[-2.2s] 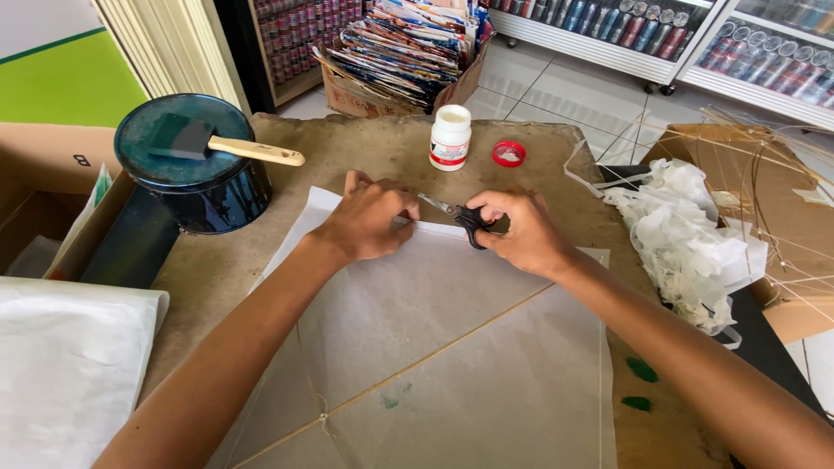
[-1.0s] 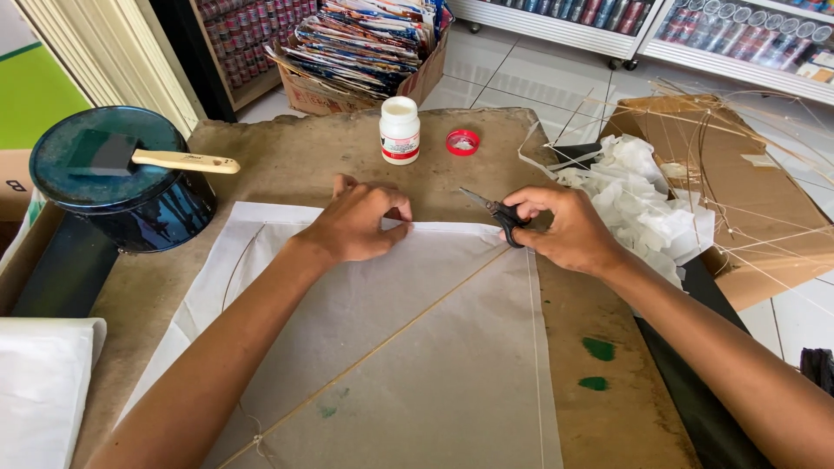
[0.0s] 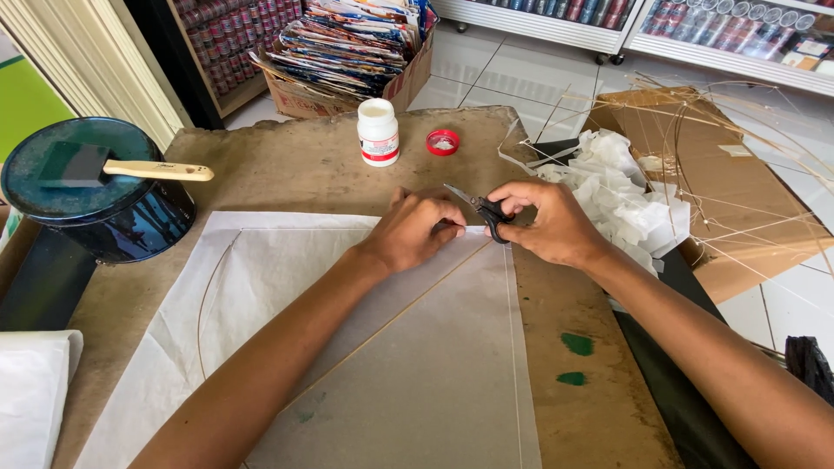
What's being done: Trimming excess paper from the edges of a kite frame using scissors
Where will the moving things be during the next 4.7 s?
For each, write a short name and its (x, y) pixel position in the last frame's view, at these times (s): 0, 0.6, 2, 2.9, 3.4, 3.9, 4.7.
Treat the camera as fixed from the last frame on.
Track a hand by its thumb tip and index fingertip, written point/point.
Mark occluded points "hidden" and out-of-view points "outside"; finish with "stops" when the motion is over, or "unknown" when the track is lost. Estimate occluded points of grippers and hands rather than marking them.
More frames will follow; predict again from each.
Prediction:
black-handled scissors: (483, 208) (514, 209) (515, 226) (508, 229) (513, 220) (516, 230) (533, 229)
right hand: (493, 235)/(484, 204) (518, 234)/(508, 205) (540, 246)/(520, 215) (535, 244)/(511, 220) (533, 245)/(521, 207) (540, 249)/(532, 218) (558, 249)/(544, 223)

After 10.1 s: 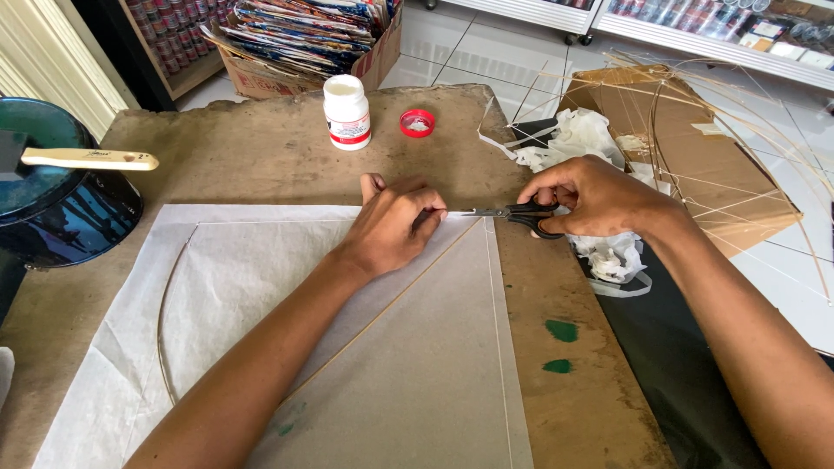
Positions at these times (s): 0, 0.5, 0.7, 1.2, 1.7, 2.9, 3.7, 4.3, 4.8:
black-handled scissors: (512, 214) (511, 215) (511, 214) (510, 214) (509, 206) (499, 216) (498, 215) (493, 215) (484, 211)
left hand: (440, 215)/(438, 216) (442, 216)/(438, 217) (442, 215)/(438, 216) (443, 215)/(439, 216) (442, 217)/(438, 217) (439, 216)/(435, 217) (434, 216)/(436, 215) (426, 217)/(437, 209) (423, 215)/(436, 210)
right hand: (544, 229)/(524, 202) (542, 229)/(524, 202) (542, 229)/(522, 202) (537, 227)/(518, 200) (537, 229)/(521, 200) (516, 239)/(512, 213) (518, 234)/(509, 207) (515, 237)/(504, 207) (506, 236)/(495, 202)

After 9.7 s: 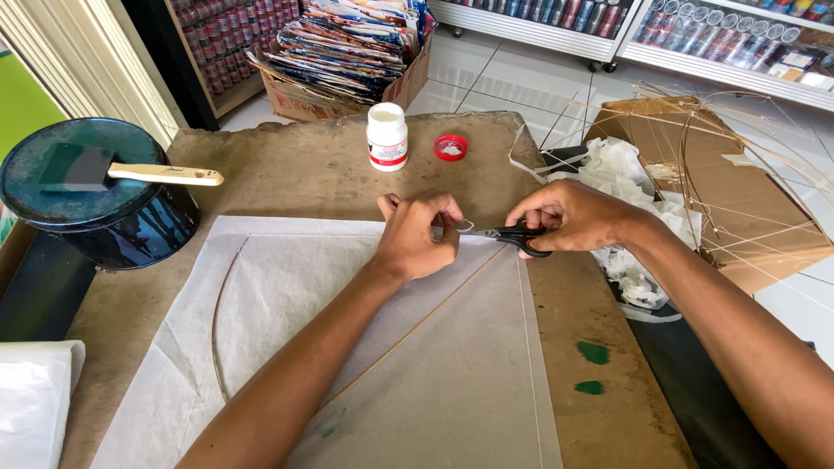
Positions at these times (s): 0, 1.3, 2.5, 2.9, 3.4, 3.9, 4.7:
black-handled scissors: (503, 233) (507, 228) (490, 229) (490, 229) (491, 229) (481, 229) (479, 231)
left hand: (447, 236)/(461, 225) (440, 217)/(446, 213) (441, 230)/(440, 230) (441, 228)/(441, 232) (439, 227)/(440, 230) (440, 222)/(440, 226) (454, 227)/(459, 229)
right hand: (526, 255)/(510, 228) (525, 254)/(510, 224) (512, 249)/(498, 222) (514, 247)/(497, 222) (514, 247)/(497, 218) (503, 253)/(488, 216) (500, 258)/(486, 220)

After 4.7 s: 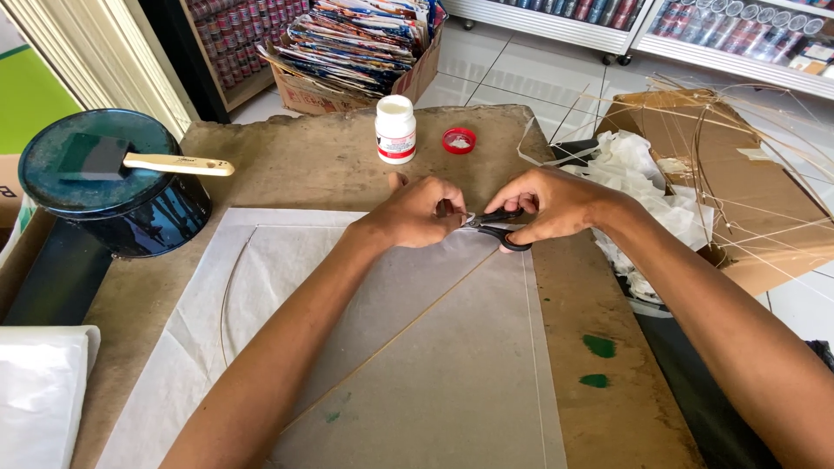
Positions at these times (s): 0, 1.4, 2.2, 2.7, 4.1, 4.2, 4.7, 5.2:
black-handled scissors: (486, 224) (486, 223) (483, 223) (479, 223) (470, 222) stops
right hand: (507, 251)/(494, 213) (507, 246)/(494, 217) (502, 244)/(488, 216) (496, 245)/(481, 214) (489, 240)/(472, 218) (490, 239)/(472, 217) (484, 242)/(467, 217) (478, 243)/(459, 218)

